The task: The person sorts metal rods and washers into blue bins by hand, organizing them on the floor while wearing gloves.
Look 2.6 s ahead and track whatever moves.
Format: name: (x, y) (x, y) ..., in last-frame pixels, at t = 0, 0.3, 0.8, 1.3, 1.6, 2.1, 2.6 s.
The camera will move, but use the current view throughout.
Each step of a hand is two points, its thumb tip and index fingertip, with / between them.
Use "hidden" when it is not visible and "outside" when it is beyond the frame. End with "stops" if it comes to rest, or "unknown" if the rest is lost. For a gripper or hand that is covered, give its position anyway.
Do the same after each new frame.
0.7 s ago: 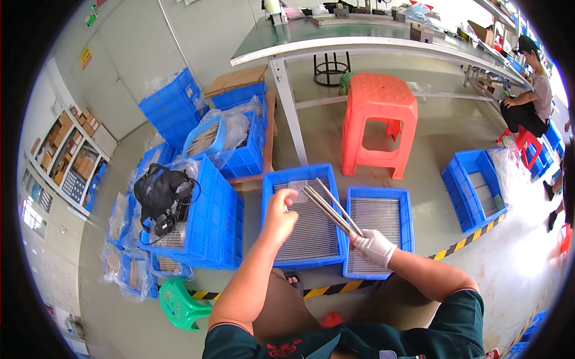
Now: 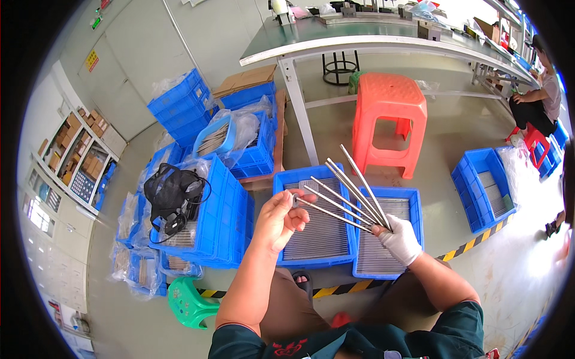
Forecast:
bunch of metal rods: (350, 199) (351, 201) (349, 200) (349, 202) (343, 207) (346, 210) (342, 217)
small metal washer: (295, 200) (295, 201) (297, 203) (296, 203) (295, 203) (306, 211) (298, 204)
left hand: (285, 191)/(300, 192) (292, 198)/(301, 197) (290, 202)/(299, 198) (284, 203)/(289, 199) (290, 203)/(297, 200) (304, 214)/(306, 204) (294, 205)/(298, 205)
right hand: (373, 226)/(377, 225) (374, 229)/(382, 227) (372, 231)/(382, 231) (373, 233)/(385, 232) (371, 233)/(385, 232) (372, 231)/(387, 231) (372, 236)/(384, 237)

